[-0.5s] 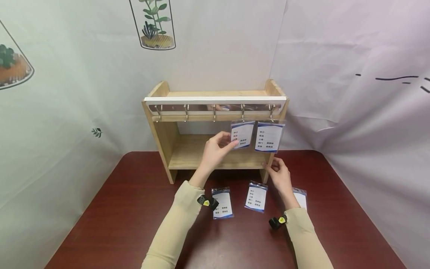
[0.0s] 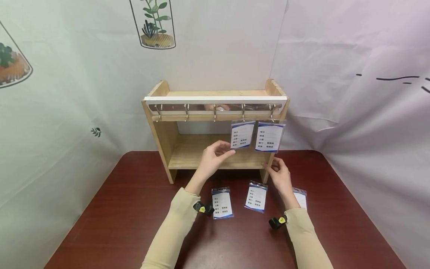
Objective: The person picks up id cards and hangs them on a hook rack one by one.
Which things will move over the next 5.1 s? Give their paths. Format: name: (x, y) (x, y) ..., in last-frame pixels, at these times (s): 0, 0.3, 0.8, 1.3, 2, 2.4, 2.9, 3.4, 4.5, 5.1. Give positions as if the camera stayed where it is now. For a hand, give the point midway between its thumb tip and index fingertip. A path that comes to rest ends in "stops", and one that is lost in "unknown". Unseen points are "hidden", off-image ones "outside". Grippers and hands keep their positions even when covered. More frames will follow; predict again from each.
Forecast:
left hand: (230, 150) (227, 154) (224, 165) (225, 175) (218, 185) (217, 190) (216, 193) (217, 195) (216, 193) (217, 187)

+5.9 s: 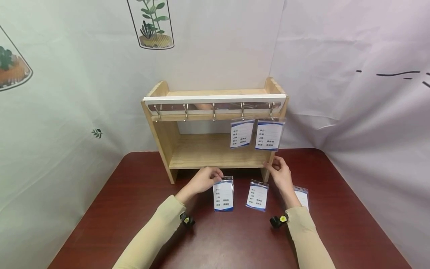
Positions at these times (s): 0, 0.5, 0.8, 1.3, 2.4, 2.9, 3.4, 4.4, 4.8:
white and blue ID card in clear sleeve: (223, 194) (222, 186) (221, 179) (220, 171) (214, 155) (214, 145) (215, 138) stops
left hand: (218, 179) (217, 171) (216, 164) (214, 156) (207, 139) (206, 129) (206, 121) (209, 118) (209, 118)

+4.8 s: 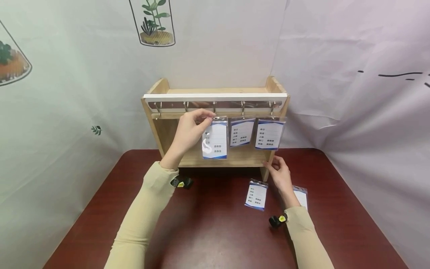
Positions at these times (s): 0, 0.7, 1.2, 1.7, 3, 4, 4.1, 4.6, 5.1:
left hand: (209, 117) (209, 117) (210, 116) (209, 117) (206, 119) (201, 140) (201, 144) (212, 159) (228, 174)

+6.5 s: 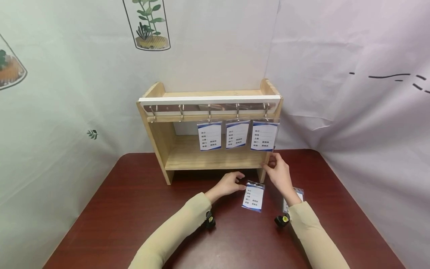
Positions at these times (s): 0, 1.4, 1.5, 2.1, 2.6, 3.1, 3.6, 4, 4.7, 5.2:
white and blue ID card in clear sleeve: (253, 197) (253, 196) (253, 196) (249, 202) (246, 205) (245, 202) (243, 195) (240, 195) (233, 184) (228, 176)
left hand: (243, 183) (245, 187) (245, 187) (243, 192) (240, 194) (238, 192) (235, 187) (234, 187) (227, 176) (221, 166)

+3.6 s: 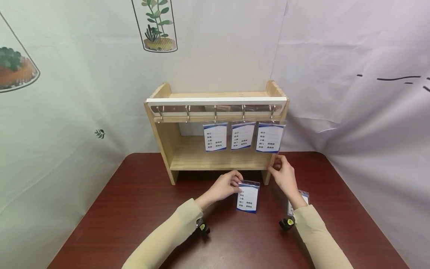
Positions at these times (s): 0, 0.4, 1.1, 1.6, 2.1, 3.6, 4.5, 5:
white and blue ID card in clear sleeve: (247, 197) (244, 196) (237, 185) (233, 177) (217, 162) (191, 140) stops
left hand: (240, 188) (239, 189) (232, 177) (226, 167) (208, 152) (177, 125) (179, 122) (179, 122)

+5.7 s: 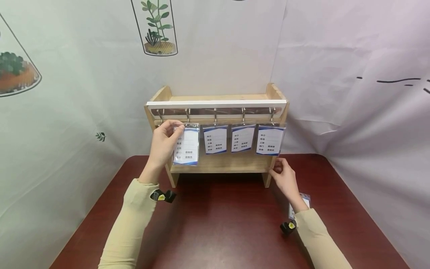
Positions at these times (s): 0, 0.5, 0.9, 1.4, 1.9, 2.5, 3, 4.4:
left hand: (179, 125) (180, 125) (180, 125) (179, 125) (179, 125) (179, 125) (180, 125) (160, 138)

